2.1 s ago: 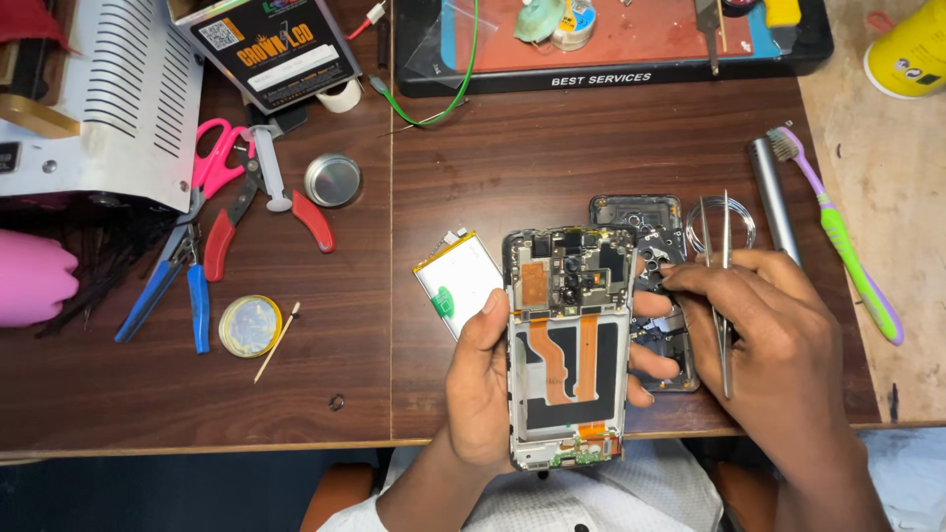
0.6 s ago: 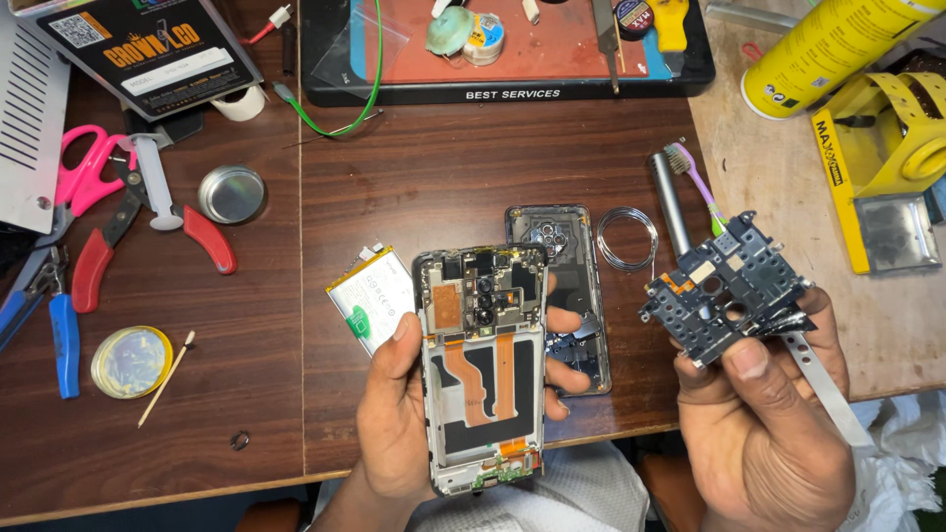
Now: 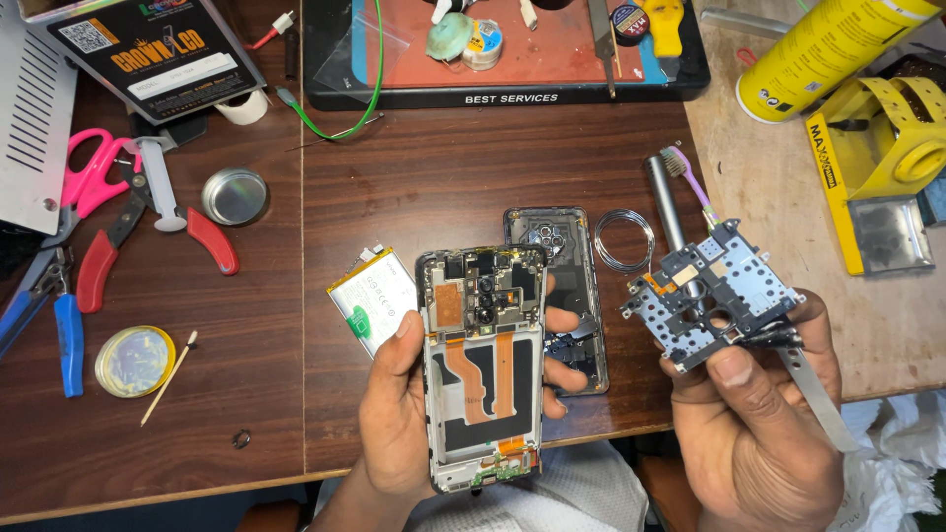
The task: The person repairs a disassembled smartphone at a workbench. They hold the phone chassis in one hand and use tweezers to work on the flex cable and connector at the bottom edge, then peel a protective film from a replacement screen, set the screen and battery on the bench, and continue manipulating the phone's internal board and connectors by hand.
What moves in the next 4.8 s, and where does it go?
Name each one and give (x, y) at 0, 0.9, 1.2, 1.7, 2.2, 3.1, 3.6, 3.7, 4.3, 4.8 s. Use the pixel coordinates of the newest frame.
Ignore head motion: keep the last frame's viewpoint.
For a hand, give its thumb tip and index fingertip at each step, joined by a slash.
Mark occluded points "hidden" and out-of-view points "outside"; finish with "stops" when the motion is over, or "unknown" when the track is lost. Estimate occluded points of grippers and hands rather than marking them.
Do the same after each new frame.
opened smartphone chassis: (483, 369) (478, 375) (479, 371) (483, 372) (495, 388) (525, 402) (535, 412) (535, 413) (528, 416) (524, 415)
perforated metal tweezers: (801, 369) (802, 387) (798, 387) (770, 337) (644, 295) (725, 401) (646, 403) (640, 404) (622, 409) (617, 414)
black motherboard cover plate: (712, 296) (711, 309) (715, 315) (672, 280) (552, 253) (538, 260) stops
left hand: (408, 309)/(534, 288) (404, 314)/(532, 292) (407, 313)/(535, 289) (410, 317)/(538, 292) (418, 324)/(553, 314) (450, 332)/(580, 346) (451, 351)/(571, 386) (449, 354)/(571, 377) (446, 364)/(567, 374) (443, 361)/(562, 377)
right hand: (732, 359)/(770, 324) (729, 372)/(768, 347) (730, 372)/(762, 344) (679, 327)/(729, 321) (596, 298)/(600, 280) (667, 363)/(684, 329) (613, 426)/(627, 383) (606, 430)/(621, 385) (577, 423)/(591, 382) (575, 428)/(587, 395)

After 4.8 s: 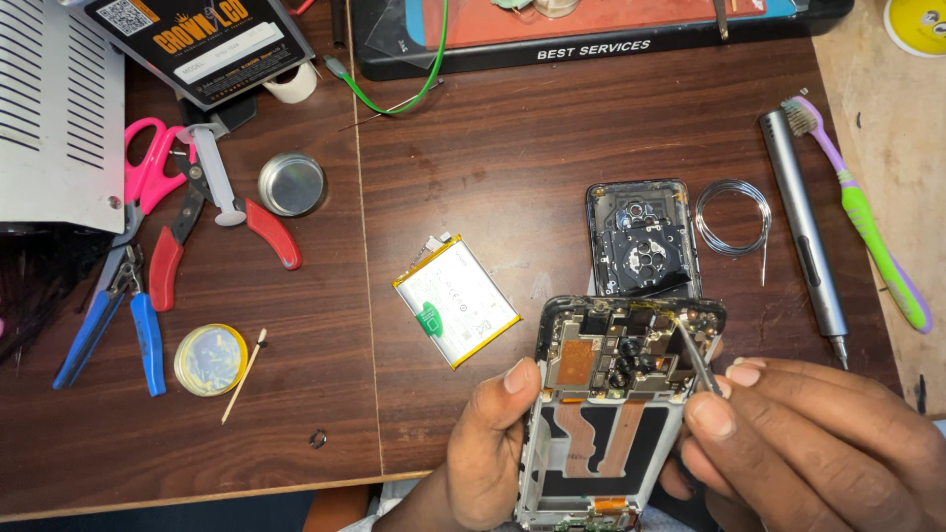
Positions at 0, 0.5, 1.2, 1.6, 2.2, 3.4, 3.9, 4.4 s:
opened smartphone chassis: (610, 417) (607, 416) (609, 414) (612, 412) (611, 413) (603, 402) stops
perforated metal tweezers: (727, 426) (708, 424) (701, 428) (705, 429) (805, 423) (829, 391) (829, 397) (845, 403)
left hand: (520, 358)/(650, 375) (519, 358)/(610, 372) (521, 358)/(612, 373) (522, 355)/(617, 373) (528, 347)/(678, 363) (527, 315)/(682, 327) (530, 313)/(676, 329) (533, 332)/(664, 335)
right hand: (672, 435)/(692, 404) (655, 446)/(665, 412) (650, 456)/(660, 419) (655, 458)/(674, 423) (732, 457)/(757, 407) (821, 409)/(851, 362) (787, 406)/(818, 337) (874, 370)/(910, 323)

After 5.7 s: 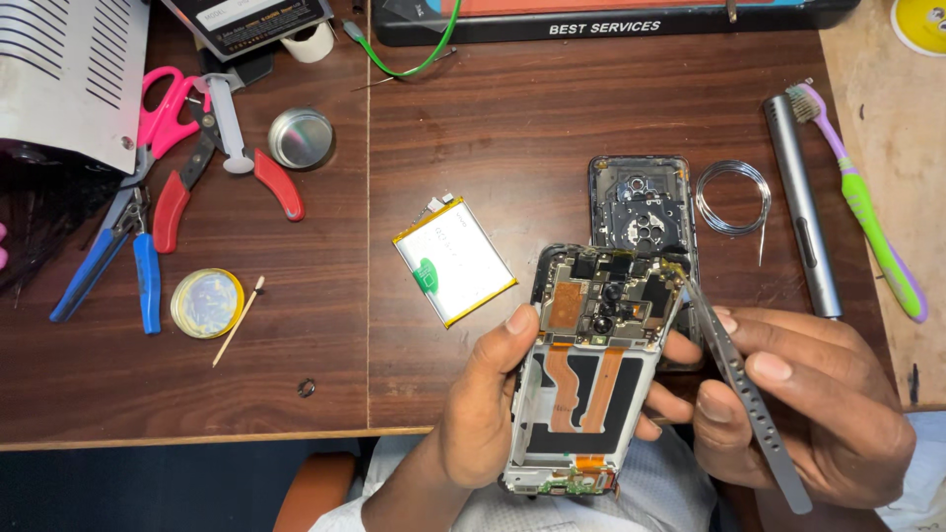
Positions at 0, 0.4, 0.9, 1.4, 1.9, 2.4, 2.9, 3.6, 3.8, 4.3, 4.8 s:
opened smartphone chassis: (591, 372) (589, 373) (634, 396) (637, 411) (572, 393) (578, 393) (579, 393) (578, 393) (568, 382) (544, 348) (562, 360)
perforated metal tweezers: (743, 390) (730, 395) (840, 396) (819, 410) (781, 404) (737, 408) (732, 406) (775, 411) (780, 372) (768, 391) (776, 407)
left hand: (521, 305)/(654, 313) (520, 310)/(648, 328) (535, 439)/(670, 349) (546, 455)/(665, 363) (502, 321)/(640, 336) (512, 323)/(640, 359) (509, 321)/(639, 371) (507, 317)/(645, 342) (495, 304)/(631, 320) (468, 263)/(604, 247) (501, 265)/(634, 279)
right hand: (705, 390)/(756, 344) (687, 390)/(756, 370) (748, 392)/(831, 367) (781, 403)/(861, 382) (745, 401)/(830, 340) (701, 412)/(745, 366) (690, 396)/(746, 365) (729, 393)/(786, 343) (759, 338)/(803, 305) (709, 338)/(741, 316) (716, 350)/(748, 344)

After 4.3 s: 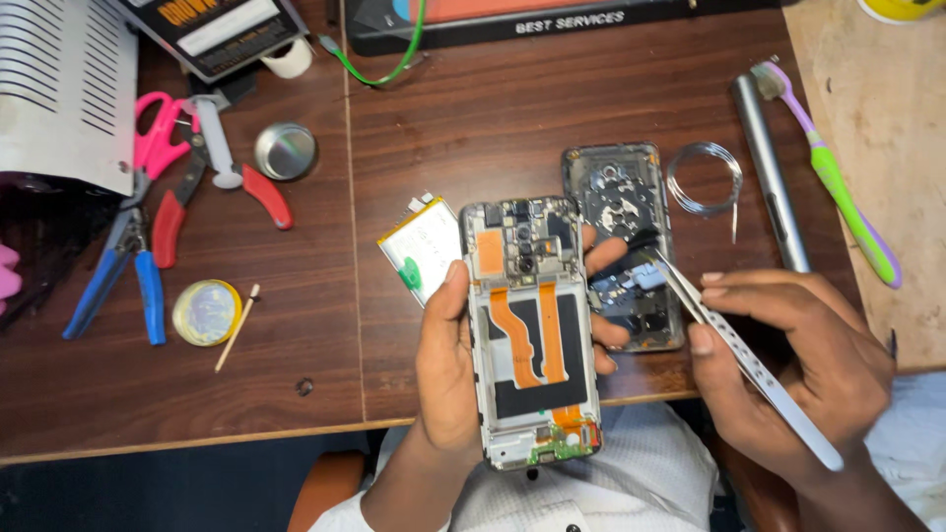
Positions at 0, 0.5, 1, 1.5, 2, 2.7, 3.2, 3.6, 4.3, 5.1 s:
opened smartphone chassis: (531, 334) (548, 345) (556, 349) (558, 351) (555, 350) (563, 350) (565, 350) (532, 324) (497, 277) (470, 258)
perforated metal tweezers: (746, 361) (758, 376) (740, 378) (740, 380) (747, 384) (729, 383) (740, 388) (801, 374) (763, 315) (774, 331)
left hand: (452, 257)/(583, 233) (484, 257)/(615, 262) (498, 261)/(625, 278) (506, 262)/(626, 284) (503, 263)/(625, 282) (519, 258)/(621, 309) (531, 254)/(619, 313) (465, 245)/(598, 254) (410, 228)/(538, 206) (355, 227)/(475, 159)
right hand: (689, 314)/(717, 290) (698, 325)/(729, 317) (685, 335)/(713, 324) (683, 338)/(711, 328) (691, 344)/(713, 329) (673, 347)/(696, 333) (685, 350)/(707, 342) (756, 331)/(788, 316) (633, 329)/(693, 310) (756, 354)/(705, 316)

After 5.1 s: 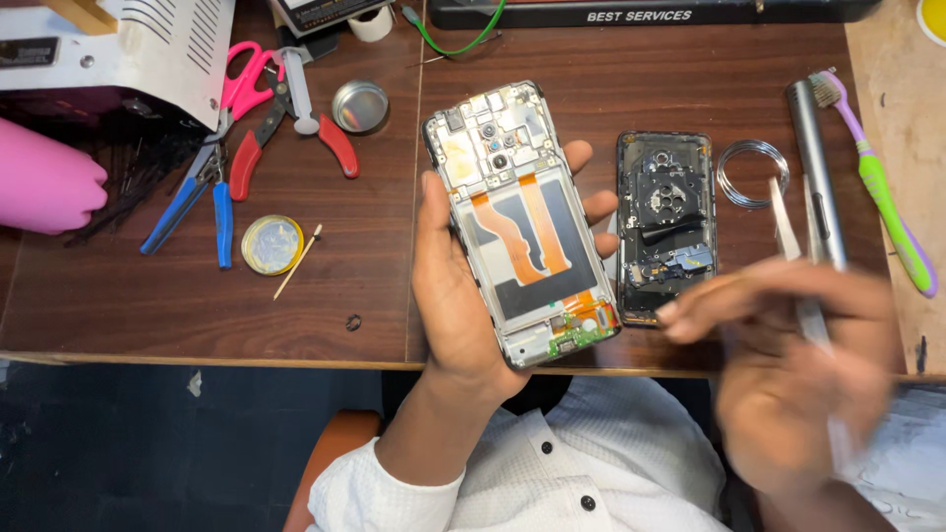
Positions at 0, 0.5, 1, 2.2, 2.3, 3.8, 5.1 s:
opened smartphone chassis: (520, 225) (510, 225) (522, 228) (542, 229) (541, 230) (548, 230) (566, 241)
perforated metal tweezers: (810, 318) (786, 413) (786, 388) (786, 411) (785, 412) (776, 435) (740, 438)
left hand: (419, 182)/(538, 132) (405, 185)/(508, 128) (420, 183)/(532, 135) (450, 171)/(569, 142) (450, 172)/(565, 142) (459, 168)/(584, 154) (475, 175)/(600, 158)
right hand: (791, 336)/(741, 303) (703, 356)/(713, 325) (670, 337)/(683, 317) (669, 348)/(679, 331) (665, 350)/(676, 333) (650, 377)/(664, 361) (672, 422)/(676, 373)

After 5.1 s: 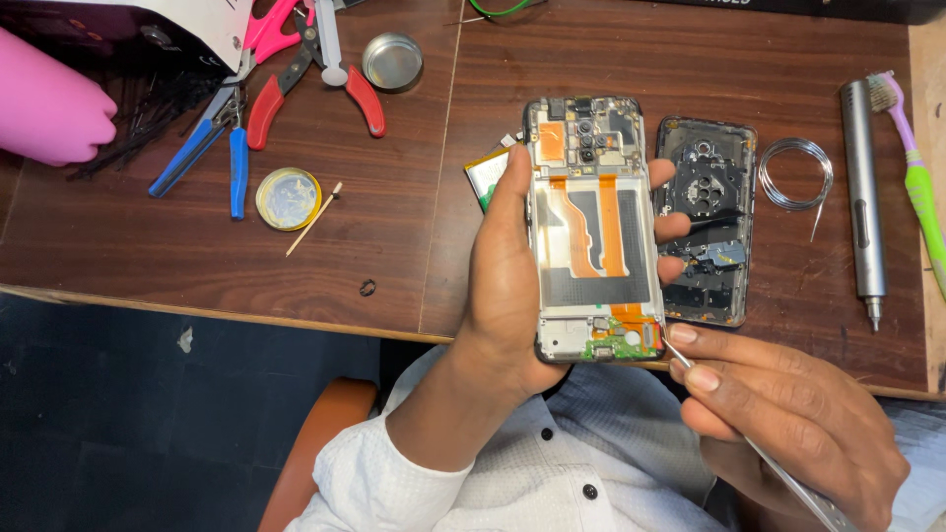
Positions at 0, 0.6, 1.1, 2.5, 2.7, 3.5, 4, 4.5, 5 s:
perforated metal tweezers: (754, 443) (795, 443) (799, 448) (789, 453) (788, 458) (770, 458) (750, 451) (737, 456) (764, 459)
left hand: (507, 150)/(638, 146) (502, 140)/(642, 145) (540, 141)/(662, 142) (509, 149)/(642, 144) (516, 143)/(649, 141) (538, 145)/(665, 151) (524, 149)/(649, 144) (514, 173)/(639, 161) (507, 170)/(626, 155)
right hand: (681, 422)/(695, 373) (677, 389)/(698, 364) (671, 398)/(686, 381) (682, 396)/(700, 368) (680, 404)/(698, 376) (674, 419)/(677, 367) (670, 403)/(696, 369) (668, 394)/(701, 379) (691, 406)/(729, 383)

